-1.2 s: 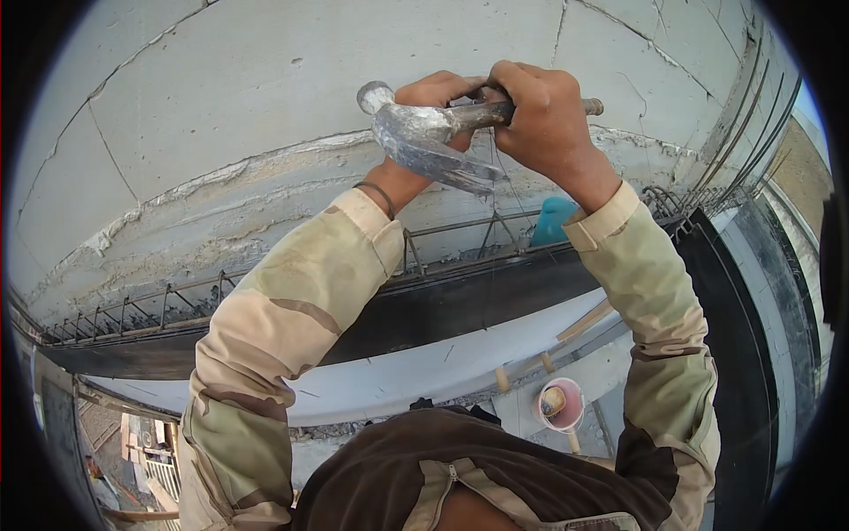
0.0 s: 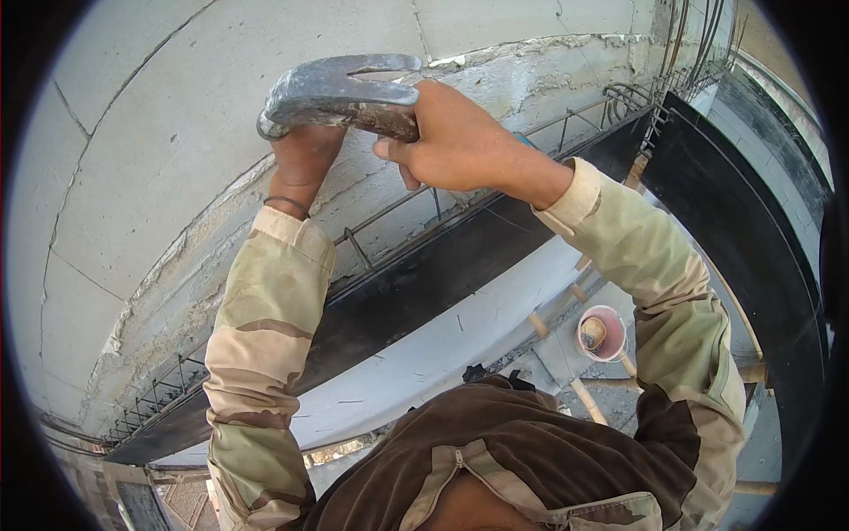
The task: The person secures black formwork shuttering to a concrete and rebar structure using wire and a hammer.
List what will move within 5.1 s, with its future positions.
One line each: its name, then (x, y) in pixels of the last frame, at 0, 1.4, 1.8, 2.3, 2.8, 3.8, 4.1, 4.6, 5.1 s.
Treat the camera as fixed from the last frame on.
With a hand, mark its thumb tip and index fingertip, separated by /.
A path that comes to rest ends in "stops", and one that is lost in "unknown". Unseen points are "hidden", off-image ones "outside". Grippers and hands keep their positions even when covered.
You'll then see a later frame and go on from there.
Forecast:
claw hammer: (356, 106) (553, 366) (484, 347) (500, 370) (472, 334) (625, 128) (566, 66) (487, 55) (461, 54)
bunch of spare nails: hidden (331, 84) (329, 81) (331, 74) (333, 80) (334, 102) (338, 100) (346, 100) (349, 103)
thin tie wire: hidden (403, 132) (404, 139) (402, 135) (402, 136) (385, 119) (378, 103) (372, 98) (367, 97)
left hand: (348, 94)/(339, 84) (358, 61)/(350, 56) (361, 59)/(348, 55) (358, 60)/(346, 53) (363, 63)/(351, 57) (346, 67)/(342, 61) (347, 65)/(343, 58) (346, 74)/(341, 64) (347, 76)/(343, 67)
right hand: (381, 151)/(397, 159) (523, 385)/(522, 373) (475, 353)/(466, 359) (486, 373)/(475, 369) (460, 337)/(450, 343) (611, 191)/(588, 186) (564, 128)/(552, 130) (480, 110)/(486, 96) (483, 87)/(468, 64)

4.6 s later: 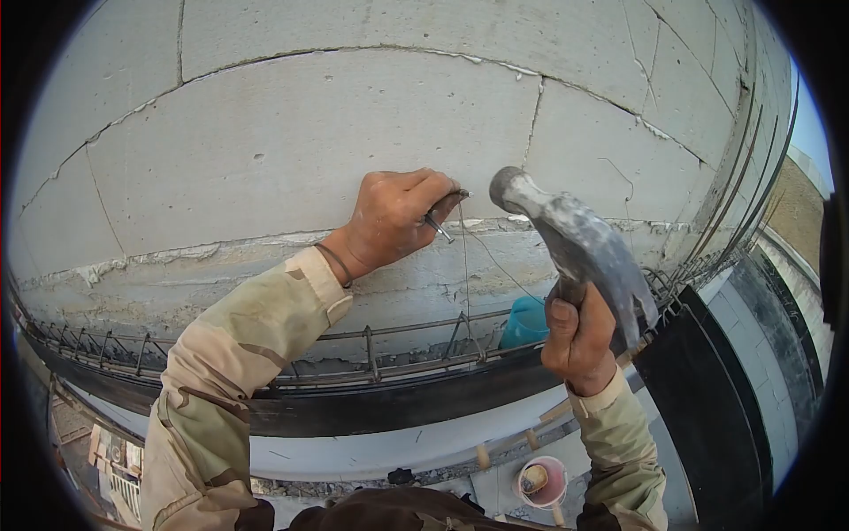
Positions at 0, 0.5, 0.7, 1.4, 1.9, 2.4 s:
claw hammer: (577, 259) (550, 235) (632, 262) (545, 203) (589, 212) (670, 260)
bunch of spare nails: (436, 227) (438, 231) (437, 231) (437, 224) (302, 253) (208, 405)
left hand: (447, 200)/(449, 192) (446, 202)/(450, 196) (447, 196)/(451, 187) (439, 192)/(438, 163) (329, 228)/(308, 191) (228, 348)/(224, 349)
right hand: (553, 308)/(558, 290) (553, 271)/(552, 248) (583, 288)/(590, 271) (544, 237)/(552, 229) (568, 245)/(574, 214) (626, 249)/(606, 237)

